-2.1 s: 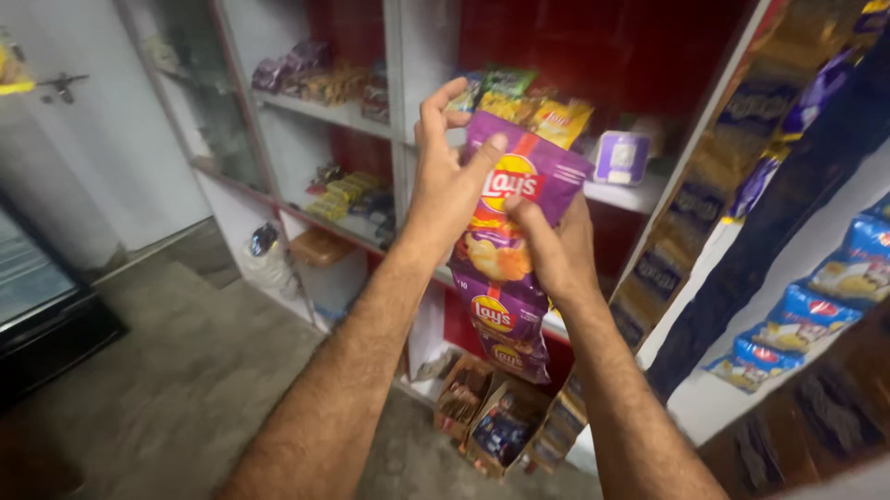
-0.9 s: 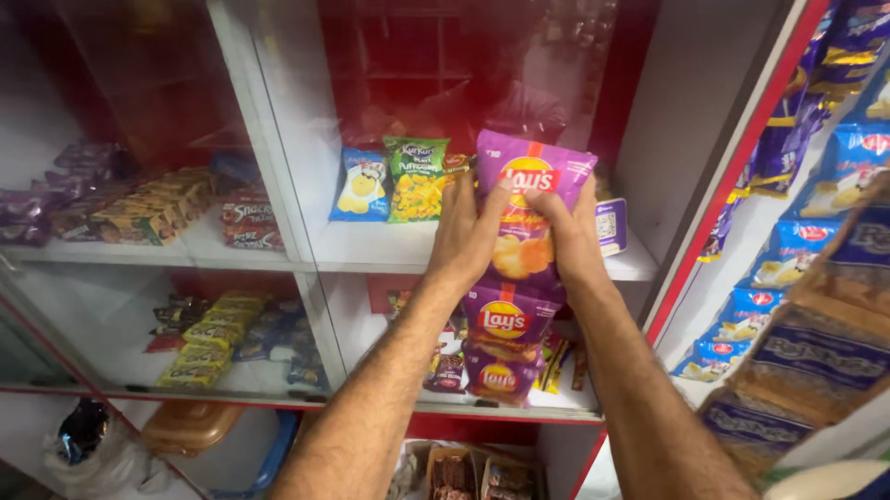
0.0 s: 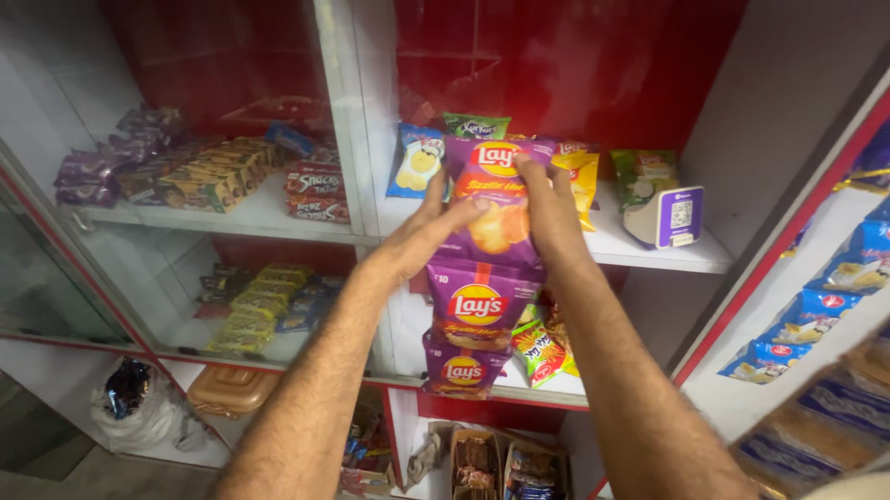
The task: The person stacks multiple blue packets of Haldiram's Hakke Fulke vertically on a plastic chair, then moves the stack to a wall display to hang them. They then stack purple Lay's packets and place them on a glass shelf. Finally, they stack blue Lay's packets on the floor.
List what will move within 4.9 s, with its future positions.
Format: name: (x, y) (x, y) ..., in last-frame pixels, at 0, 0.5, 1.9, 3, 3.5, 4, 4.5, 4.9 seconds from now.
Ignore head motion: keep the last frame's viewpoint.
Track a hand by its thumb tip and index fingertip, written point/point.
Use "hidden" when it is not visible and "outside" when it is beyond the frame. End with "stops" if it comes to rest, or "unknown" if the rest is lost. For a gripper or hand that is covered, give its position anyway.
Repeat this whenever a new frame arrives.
strip of purple Lay's packets: (483, 264) (528, 273) (555, 193) (573, 127) (615, 111) (606, 106) (605, 111) (616, 112)
yellow Lay's packet: (577, 181) (577, 181) (577, 181) (577, 181) (577, 181) (577, 181) (542, 197) (547, 168)
left hand: (481, 203)/(451, 161) (510, 155)/(463, 152) (511, 97)/(550, 117) (567, 129)/(556, 122) (564, 109)/(580, 117) (521, 143)/(528, 136) (536, 201)/(509, 159) (532, 193)/(519, 154)
right hand: (523, 158)/(525, 166) (581, 177)/(581, 127) (560, 229)/(600, 123) (554, 170)/(606, 105) (590, 130)/(628, 103) (586, 127)/(617, 102) (590, 130)/(623, 106) (596, 126)/(626, 107)

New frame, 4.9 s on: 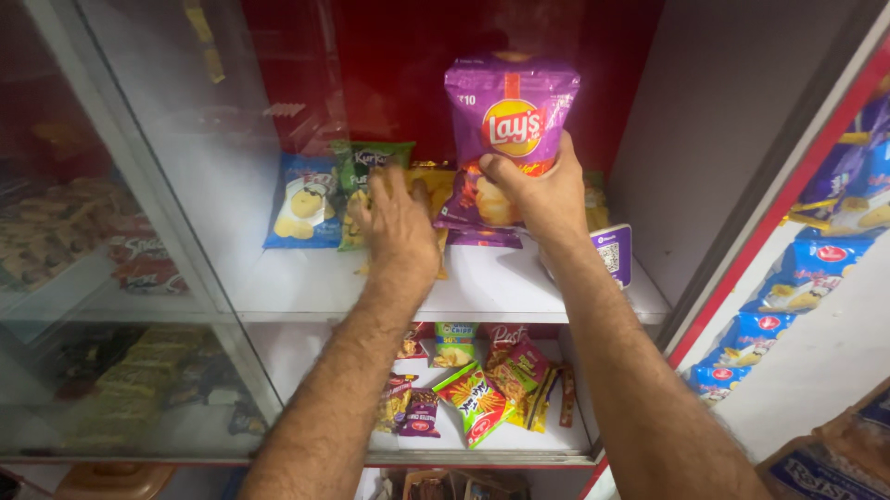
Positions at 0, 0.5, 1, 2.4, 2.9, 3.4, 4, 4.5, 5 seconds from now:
strip of purple Lay's packets: (509, 142) (520, 142) (508, 158) (488, 188) (492, 190) (506, 173) (482, 161) stops
yellow Lay's packet: (432, 215) (352, 246) stops
single purple Lay's packet: (484, 236) (484, 236) (480, 245) (391, 124) (409, 116) (452, 186) (480, 214) (476, 216) (482, 225)
left hand: (437, 229)/(416, 185) (467, 225)/(427, 217) (473, 216)/(436, 200) (374, 145)/(340, 124) (387, 144)/(351, 117) (430, 200)/(416, 192) (463, 218)/(431, 177) (471, 226)/(458, 179) (456, 236)/(440, 194)
right hand: (486, 161)/(522, 133) (500, 153)/(528, 137) (493, 163)/(520, 146) (468, 207)/(499, 189) (478, 209)/(523, 153) (529, 224)/(525, 187) (501, 233)/(542, 188) (477, 228)/(501, 185) (465, 239)/(516, 191)

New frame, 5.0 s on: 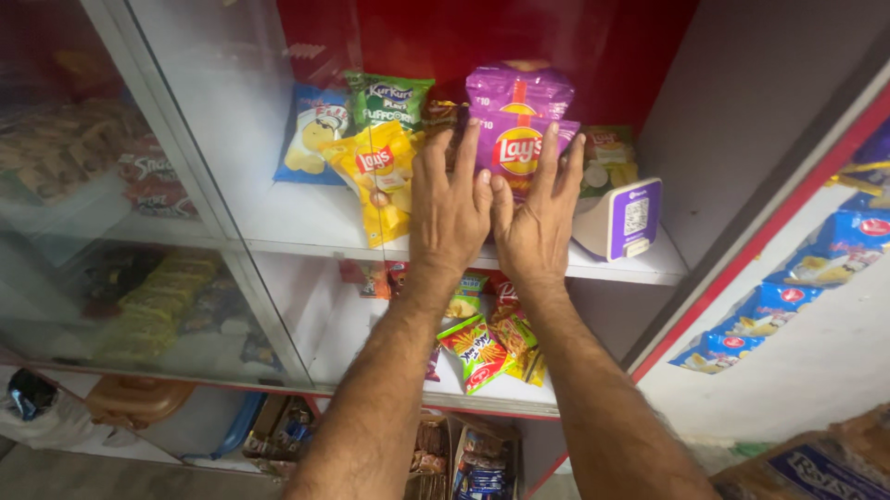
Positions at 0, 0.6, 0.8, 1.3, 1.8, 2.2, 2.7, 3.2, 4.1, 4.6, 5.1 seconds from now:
single purple Lay's packet: (517, 160) (503, 161) (503, 161) (504, 160) (508, 162) (515, 184) (526, 231) hidden hidden hidden hidden
left hand: (486, 174)/(473, 124) (479, 179)/(471, 129) (483, 180)/(475, 129) (496, 178)/(478, 124) (503, 183)/(472, 122) (514, 200)/(483, 144) (526, 283)/(517, 238) outside unknown
right hand: (494, 178)/(557, 125) (491, 194)/(548, 139) (496, 195)/(552, 142) (499, 197)/(552, 147) (500, 215)/(559, 162) (517, 266)/(570, 212) (634, 475)/(689, 441) outside unknown

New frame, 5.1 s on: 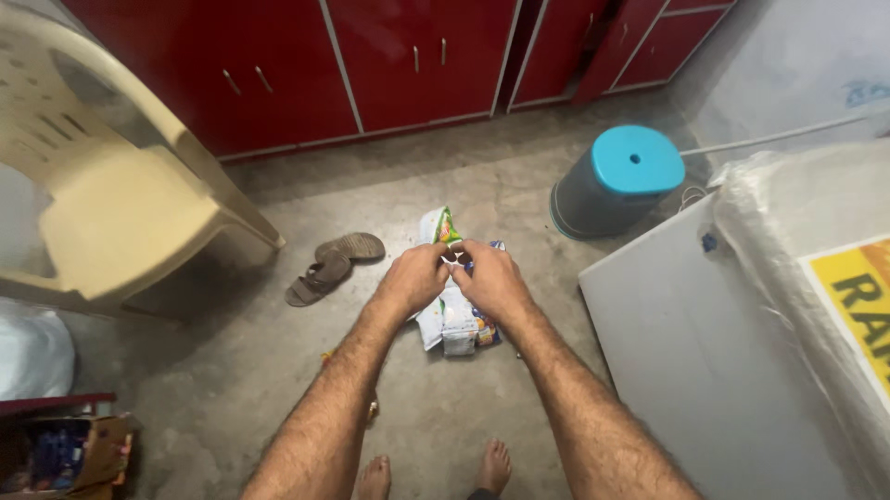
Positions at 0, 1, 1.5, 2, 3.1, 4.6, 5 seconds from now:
strip of blue Lay's packets: (460, 317) (448, 233) (442, 241) (442, 236) (485, 161) (450, 196) (463, 193)
left hand: (445, 266)/(451, 253) (449, 260)/(440, 249) (447, 262)/(427, 260) (430, 205)/(415, 194) (501, 15)/outside outside (470, 145)/(459, 109)
right hand: (453, 267)/(455, 251) (449, 254)/(455, 237) (443, 257)/(458, 238) (446, 188)/(447, 186) (608, 11)/outside (472, 146)/(471, 149) (530, 65)/(514, 96)

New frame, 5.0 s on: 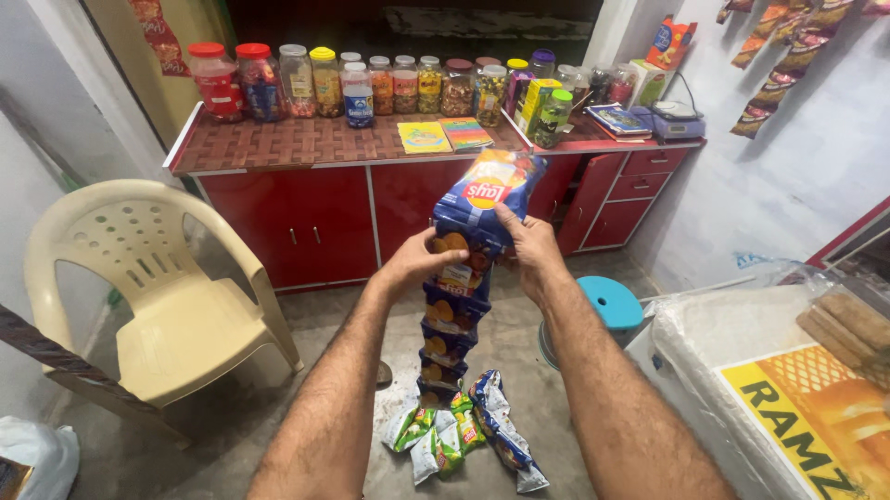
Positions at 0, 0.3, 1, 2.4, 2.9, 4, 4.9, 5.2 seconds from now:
strip of blue Lay's packets: (460, 275) (471, 274) (456, 288) (429, 234) (442, 265) (452, 275) (457, 286) (458, 291)
left hand: (465, 248)/(459, 231) (474, 246)/(466, 231) (478, 181)/(475, 185) (403, 207)/(370, 195) (443, 221)/(444, 198) (458, 230)/(443, 199) (451, 224)/(447, 202) (466, 216)/(456, 205)
right hand: (499, 207)/(491, 223) (510, 202)/(498, 208) (467, 279)/(473, 271) (481, 274)/(484, 296) (509, 216)/(482, 244) (505, 205)/(481, 209) (494, 208)/(469, 217) (486, 206)/(476, 207)

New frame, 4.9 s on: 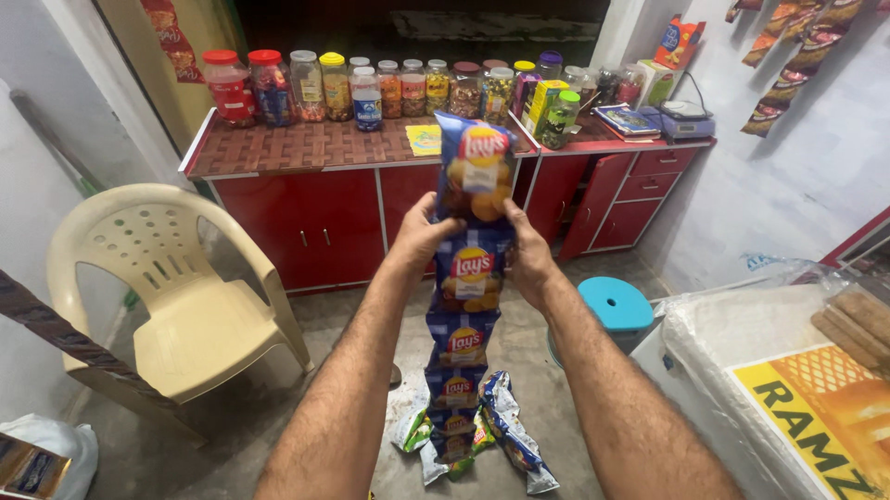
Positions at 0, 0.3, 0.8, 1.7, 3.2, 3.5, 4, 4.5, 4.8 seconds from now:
strip of blue Lay's packets: (469, 285) (470, 290) (470, 286) (477, 306) (453, 289) (458, 277) (457, 273) (466, 313) (482, 281)
left hand: (463, 223)/(460, 201) (478, 215)/(468, 204) (483, 216)/(476, 203) (487, 221)/(485, 218) (464, 209)/(457, 202) (460, 192)/(448, 186) (453, 191)/(448, 186) (438, 216)/(458, 234) (478, 275)/(482, 275)
right hand: (506, 207)/(481, 216) (499, 205)/(488, 206) (523, 182)/(506, 186) (529, 174)/(524, 185) (484, 229)/(470, 231) (456, 281)/(464, 263) (451, 291)/(452, 277) (473, 241)/(472, 238) (514, 190)/(511, 192)

